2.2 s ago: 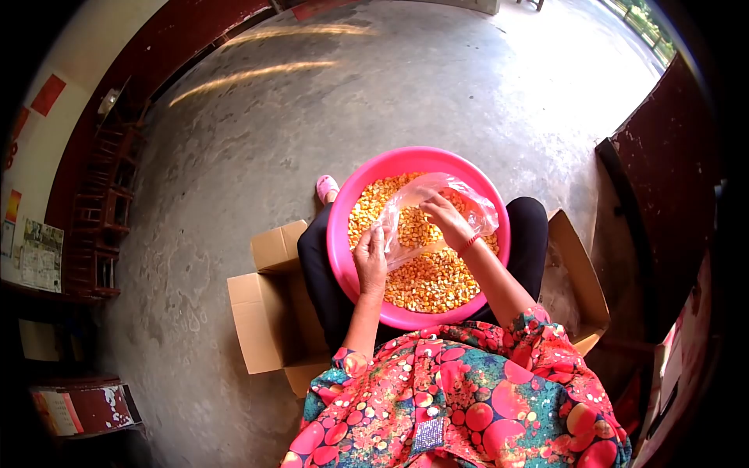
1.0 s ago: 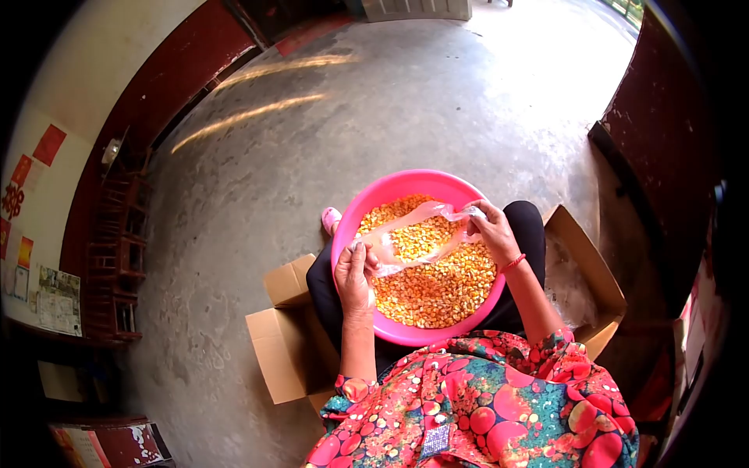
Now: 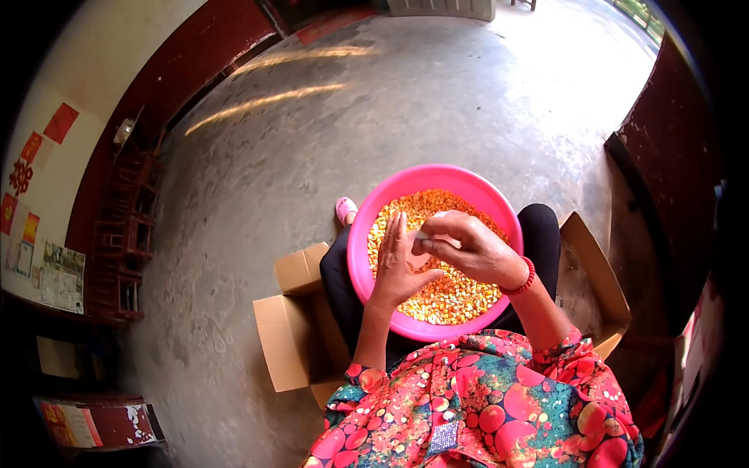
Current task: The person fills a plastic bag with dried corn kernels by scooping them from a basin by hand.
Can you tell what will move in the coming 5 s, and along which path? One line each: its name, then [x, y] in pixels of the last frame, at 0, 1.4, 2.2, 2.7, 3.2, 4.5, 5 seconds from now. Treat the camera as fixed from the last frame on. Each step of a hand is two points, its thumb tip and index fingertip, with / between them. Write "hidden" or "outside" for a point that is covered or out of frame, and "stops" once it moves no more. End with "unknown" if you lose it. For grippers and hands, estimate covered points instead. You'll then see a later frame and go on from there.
clear plastic bag: [419, 246] [447, 296] [445, 259] [435, 253] [436, 291] [394, 301] [402, 279]
left hand: [440, 270]/[408, 218] [432, 294]/[418, 252] [433, 278]/[441, 271] [445, 276]/[454, 266] [446, 295]/[443, 280] [444, 298]/[434, 267] [399, 284]/[402, 269]
right hand: [426, 245]/[426, 245] [427, 301]/[423, 289] [442, 251]/[444, 251] [460, 241]/[444, 203] [451, 297]/[435, 280] [417, 304]/[403, 293] [399, 298]/[388, 290]

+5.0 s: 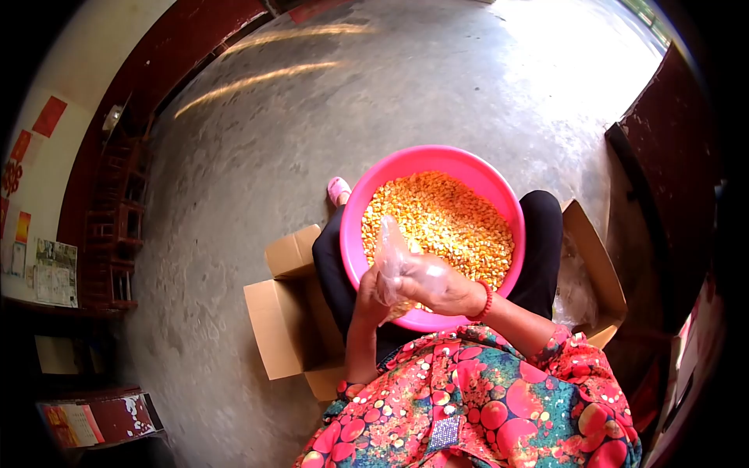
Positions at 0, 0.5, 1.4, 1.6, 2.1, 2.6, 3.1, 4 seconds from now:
clear plastic bag: [400, 269] [277, 304] [315, 289] [317, 287] hidden hidden hidden hidden
left hand: [397, 275]/[399, 257] [278, 299]/[291, 301] [334, 280]/[330, 283] [347, 292]/[342, 293] [326, 289]/[319, 283] [328, 214]/[318, 200] [346, 210]/[347, 205] [343, 212]/[343, 208]
right hand: [398, 291]/[386, 283] [428, 263]/[426, 265] [427, 266]/[427, 267] [428, 269]/[427, 270] [434, 286]/[432, 286] [488, 284]/[483, 280] [559, 280]/[557, 277] [561, 249]/[561, 244]

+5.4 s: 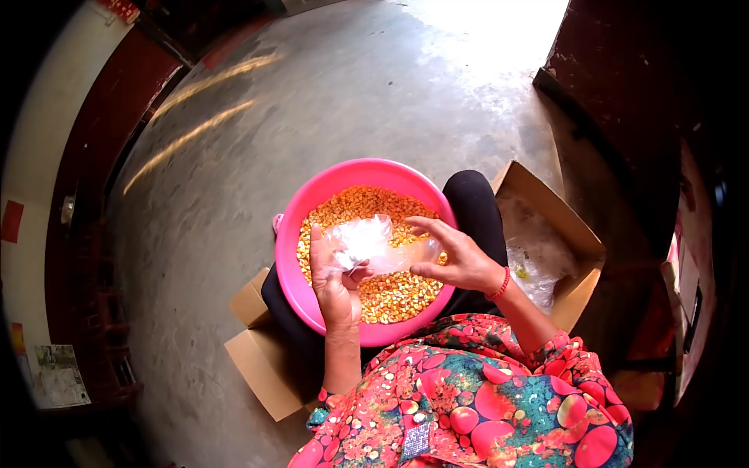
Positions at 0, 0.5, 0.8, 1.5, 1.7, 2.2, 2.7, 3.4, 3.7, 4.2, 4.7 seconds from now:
clear plastic bag: [374, 246] [373, 251] [371, 270] [367, 291] [378, 266] [349, 261] [379, 258] [376, 276] [361, 278] [361, 261] [361, 259]
left hand: [337, 260]/[317, 232] [335, 278]/[318, 268] [354, 272]/[348, 263] [316, 274]/[320, 269] [344, 281]/[337, 276] [303, 272]/[320, 274] [351, 318]/[364, 319] [357, 308]/[351, 297] [323, 293]/[334, 298] [348, 284]/[346, 278] [340, 277]/[341, 273]
right hand: [419, 264]/[414, 224] [430, 249]/[415, 245] [402, 275]/[399, 270] [385, 256]/[383, 250] [397, 224]/[395, 226] [383, 262]/[373, 245] [379, 248]/[377, 212] [390, 300]/[378, 284] [375, 301]/[363, 283] [364, 253]/[361, 227] [352, 276]/[358, 262]

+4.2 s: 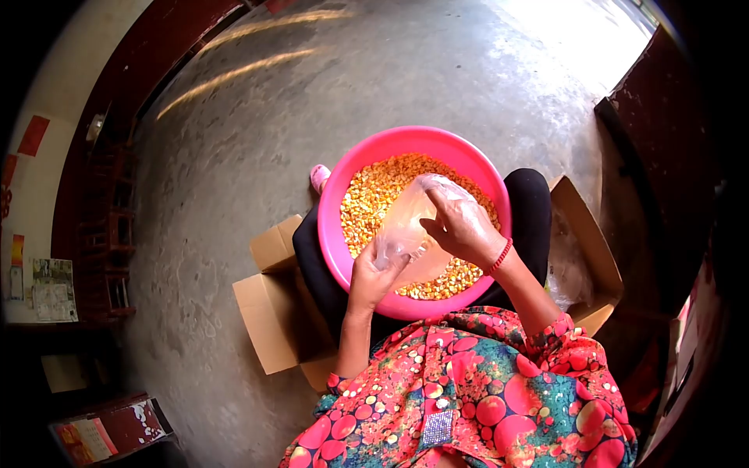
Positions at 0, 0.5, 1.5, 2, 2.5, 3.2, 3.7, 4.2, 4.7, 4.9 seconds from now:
clear plastic bag: [415, 228] [409, 228] [399, 220] [391, 219] [385, 216] [399, 215] [402, 216] [407, 221] [412, 194] [411, 196]
left hand: [397, 248]/[395, 241] [387, 239]/[387, 236] [367, 243]/[378, 212] [352, 230]/[347, 202] [350, 228]/[330, 201] [367, 223]/[346, 201] [375, 224]/[359, 205] [373, 236]/[368, 209] [369, 219]/[381, 206] [372, 206]/[366, 190]
right hand: [426, 219]/[429, 192] [399, 242]/[406, 229] [401, 230]/[387, 205] [416, 243]/[401, 233] [431, 182]/[421, 187] [431, 245]/[426, 234] [465, 197]/[461, 208] [412, 190]/[411, 204] [417, 166]/[411, 162] [409, 206]/[400, 192]

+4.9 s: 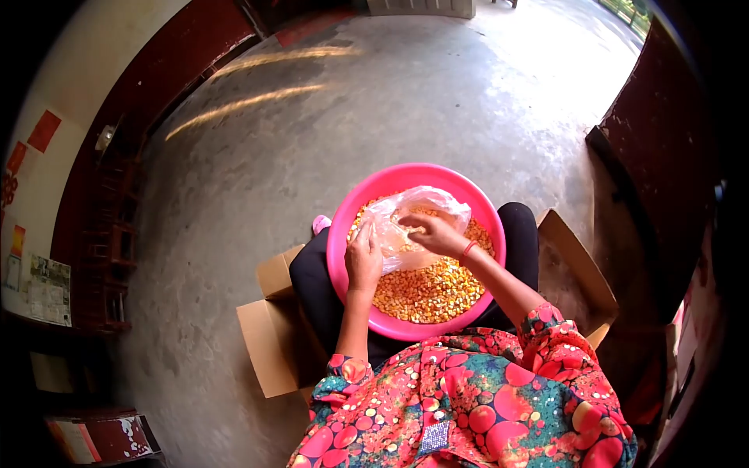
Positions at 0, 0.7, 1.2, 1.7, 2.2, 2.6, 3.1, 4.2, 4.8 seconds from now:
left hand: [376, 236]/[370, 222] [374, 242]/[366, 219] [374, 240]/[378, 228] [376, 240]/[378, 231] [379, 240]/[382, 232] [380, 241]/[382, 231] [385, 242]/[384, 227] [386, 246]/[390, 239] [388, 247]/[391, 239]
right hand: [410, 236]/[402, 224] [416, 211]/[410, 213] [426, 293]/[424, 290] [420, 289]/[423, 286] [412, 237]/[412, 253] [419, 196]/[414, 203] [418, 221]/[410, 225] [412, 311]/[416, 304] [407, 304]/[413, 301]

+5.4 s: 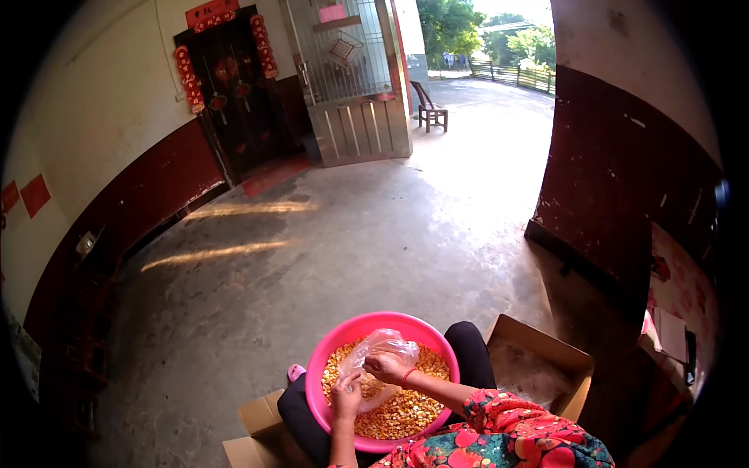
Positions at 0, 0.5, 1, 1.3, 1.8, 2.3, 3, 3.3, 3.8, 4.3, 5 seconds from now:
right hand: [365, 365]/[369, 365] [378, 433]/[381, 428] [379, 439]/[388, 434] [379, 397]/[383, 406] [364, 374]/[367, 382] [368, 383]/[367, 382] [388, 440]/[395, 433] [379, 428]/[387, 425] [368, 347]/[373, 362] [369, 378]/[367, 377] [386, 431]/[392, 426]

